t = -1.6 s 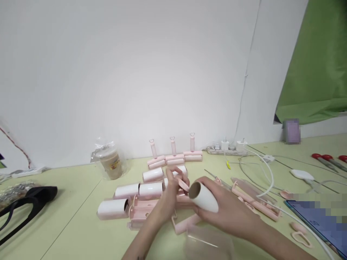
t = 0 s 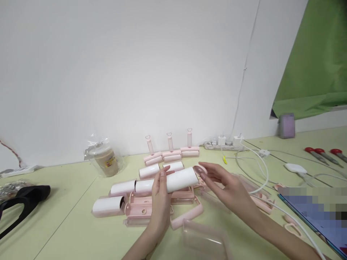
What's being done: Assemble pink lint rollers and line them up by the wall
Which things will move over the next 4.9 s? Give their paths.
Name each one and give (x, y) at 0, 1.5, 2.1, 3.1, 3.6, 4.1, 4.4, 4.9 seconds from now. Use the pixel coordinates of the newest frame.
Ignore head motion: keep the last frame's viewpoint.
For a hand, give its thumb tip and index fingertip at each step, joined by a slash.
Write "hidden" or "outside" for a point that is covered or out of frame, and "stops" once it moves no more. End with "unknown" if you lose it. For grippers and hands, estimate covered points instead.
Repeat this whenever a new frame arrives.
white lint roll: (182, 180) (161, 182) (170, 187) (185, 190) (188, 213) (186, 211) (180, 193) (204, 215)
pink roller frame: (187, 215) (187, 215) (193, 185) (198, 194) (198, 224) (197, 217) (193, 192) (205, 201)
clear roller cover: (205, 240) (205, 240) (205, 240) (205, 240) (205, 240) (205, 240) (205, 240) (204, 251)
round pink end cap: (199, 172) (164, 206) (177, 205) hidden hidden hidden (190, 185) hidden
left hand: (164, 170)/(169, 167) (157, 164)/(166, 170) (164, 173)/(164, 170) (202, 206)/(189, 175) (197, 245)/(193, 210) (189, 234)/(192, 204) (187, 205)/(187, 175) outside/(171, 193)
right hand: (201, 177)/(197, 165) (193, 218)/(186, 214) (191, 183)/(182, 178) (204, 194)/(198, 183) (209, 215)/(209, 219) (207, 216)/(207, 217) (198, 214)/(186, 191) (216, 220)/(203, 194)

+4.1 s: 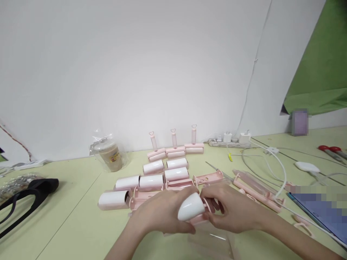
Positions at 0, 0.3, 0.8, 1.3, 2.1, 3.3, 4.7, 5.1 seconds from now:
white lint roll: (191, 207) (185, 190) (210, 212) (212, 242) (213, 248) (211, 250) (200, 246) (202, 251)
pink roller frame: (202, 214) (198, 189) (211, 197) (211, 228) (212, 234) (204, 237) (199, 232) (208, 239)
clear roller cover: (211, 244) (211, 244) (210, 247) (213, 252) (212, 257) (213, 257) (199, 256) (203, 259)
translucent pink handle: hidden hidden hidden (218, 197) (229, 211) (215, 218) (199, 215) (198, 217)
pink heart-shaped handle cap: hidden hidden hidden (172, 205) (172, 205) (172, 205) (198, 184) (203, 204)
left hand: (194, 230)/(197, 201) (192, 202)/(192, 172) outside/(175, 189) outside/(192, 218) outside/(187, 211) outside/(191, 222) outside/(181, 208) (209, 224)/(204, 184)
right hand: (213, 213)/(213, 214) (203, 211)/(191, 188) (222, 217)/(209, 191) (221, 243)/(202, 224) (234, 212)/(231, 206) (206, 212)/(228, 228) (193, 192)/(193, 183) (210, 216)/(194, 207)

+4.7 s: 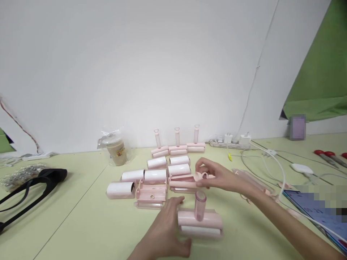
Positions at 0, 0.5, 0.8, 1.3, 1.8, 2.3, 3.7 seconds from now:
pink roller frame: (201, 219) (209, 221) (210, 221) (211, 222) hidden hidden (216, 224)
pink heart-shaped handle cap: (201, 176) (206, 191) (195, 187) (204, 190) (203, 191) stops
left hand: (187, 244)/(184, 198) (210, 209)/(207, 176) (207, 210)/(210, 207) (210, 214)/(208, 213) (205, 195)/(203, 200) (201, 197)/(203, 206) unknown
right hand: (197, 182)/(196, 175) (212, 200)/(198, 192) (198, 195)/(199, 190) (199, 195)/(198, 195) (194, 194)/(190, 196) (193, 198)/(192, 196) (195, 202)/(192, 197)

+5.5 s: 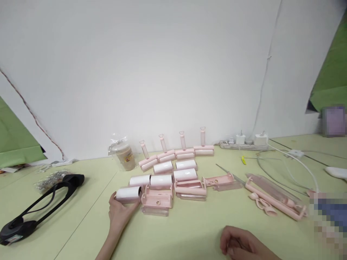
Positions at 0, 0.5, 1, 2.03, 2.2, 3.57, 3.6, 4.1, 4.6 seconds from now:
white lint roll: (128, 194) (192, 214) (240, 227) (256, 218) (245, 237) (201, 209) (203, 206) (209, 212) (195, 219)
clear roller cover: (128, 200) (183, 220) (241, 233) (206, 206) stops
round pink end cap: hidden hidden hidden (236, 216) (221, 234) hidden hidden hidden hidden
round pink end cap: hidden hidden hidden (241, 219) (229, 237) (238, 200) (239, 199) (227, 215) hidden
left hand: (137, 196)/(115, 191) (188, 241)/(176, 187) (233, 200)/(225, 190) (197, 216)/(199, 201) (220, 244)/(217, 216) (185, 197)/(184, 187) (186, 196)/(186, 186) (195, 201)/(195, 193) (190, 197)/(207, 213)
right hand: (226, 253)/(225, 253) (230, 223)/(212, 211) (237, 206)/(223, 216) (248, 199)/(236, 202) (233, 211)/(228, 224) unknown

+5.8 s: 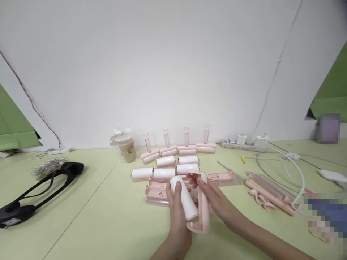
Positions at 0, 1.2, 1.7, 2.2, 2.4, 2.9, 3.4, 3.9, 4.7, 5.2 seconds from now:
white lint roll: (184, 198) (227, 247) (222, 243) (211, 224) (214, 228) (242, 204) (209, 222) (223, 227) stops
clear roller cover: (213, 197) (213, 197) (213, 197) (213, 197) (213, 197) (213, 204) (210, 226) (223, 232) stops
pink roller frame: (203, 204) (246, 255) (238, 253) (228, 229) (228, 221) (237, 187) (210, 213) (222, 215) stops
translucent pink handle: (230, 183) (230, 183) (230, 183) (230, 183) (230, 183) (230, 183) (230, 183) (231, 185) (234, 189) (223, 205)
round pink end cap: (192, 217) hidden hidden (219, 214) (222, 216) hidden hidden hidden hidden hidden
left hand: (180, 182)/(175, 179) outside/(236, 237) outside/(225, 237) (220, 255)/(215, 204) (224, 254)/(211, 201) (206, 217)/(204, 208) (217, 235)/(205, 205) (215, 237)/(206, 207) (214, 235)/(206, 207) (214, 234)/(206, 207)
right hand: (196, 177)/(190, 180) outside/(238, 247) (255, 254)/(247, 254) (236, 246)/(224, 228) (227, 233)/(216, 221) (237, 187)/(227, 179) (210, 219)/(200, 206) (217, 176)/(216, 179) (234, 193)/(225, 185) (229, 208)/(235, 211)

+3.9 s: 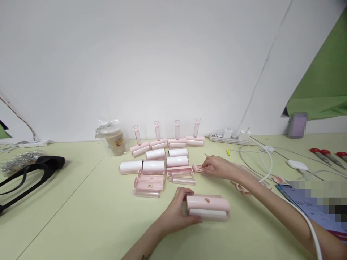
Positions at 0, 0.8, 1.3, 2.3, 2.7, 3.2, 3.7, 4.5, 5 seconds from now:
white lint roll: (208, 213) (208, 212) (207, 212) (207, 218) (209, 218) (208, 218) (210, 218) (217, 220) (210, 212)
clear roller cover: (208, 218) (208, 218) (208, 218) (208, 224) (209, 223) (208, 223) (211, 222) (217, 224) (211, 218)
pink roller frame: (208, 202) (207, 202) (207, 203) (206, 206) (214, 209) (214, 208) (216, 209) (221, 210) (208, 203)
translucent pink handle: (217, 175) (220, 179) (209, 194) (206, 189) (207, 187) (206, 188) (207, 190) (210, 194) (203, 183)
pink heart-shaped handle cap: hidden (201, 172) (200, 172) (199, 172) (201, 171) (211, 172) (212, 177) (210, 183) (202, 170)
left hand: (200, 223)/(193, 196) (200, 221)/(194, 196) (200, 220)/(193, 196) (207, 221)/(186, 171) (216, 194)/(220, 194) (213, 196)/(221, 197) (222, 196)/(219, 199) (224, 189)/(212, 199) (221, 199)/(215, 178)
right hand: (205, 168)/(204, 171) (220, 182)/(212, 175) (215, 196)/(219, 198) (202, 175)/(199, 171) (201, 171)/(203, 171) (216, 172)/(209, 172) (210, 178)/(208, 183) (235, 188)/(221, 163) (277, 178)/(285, 185)

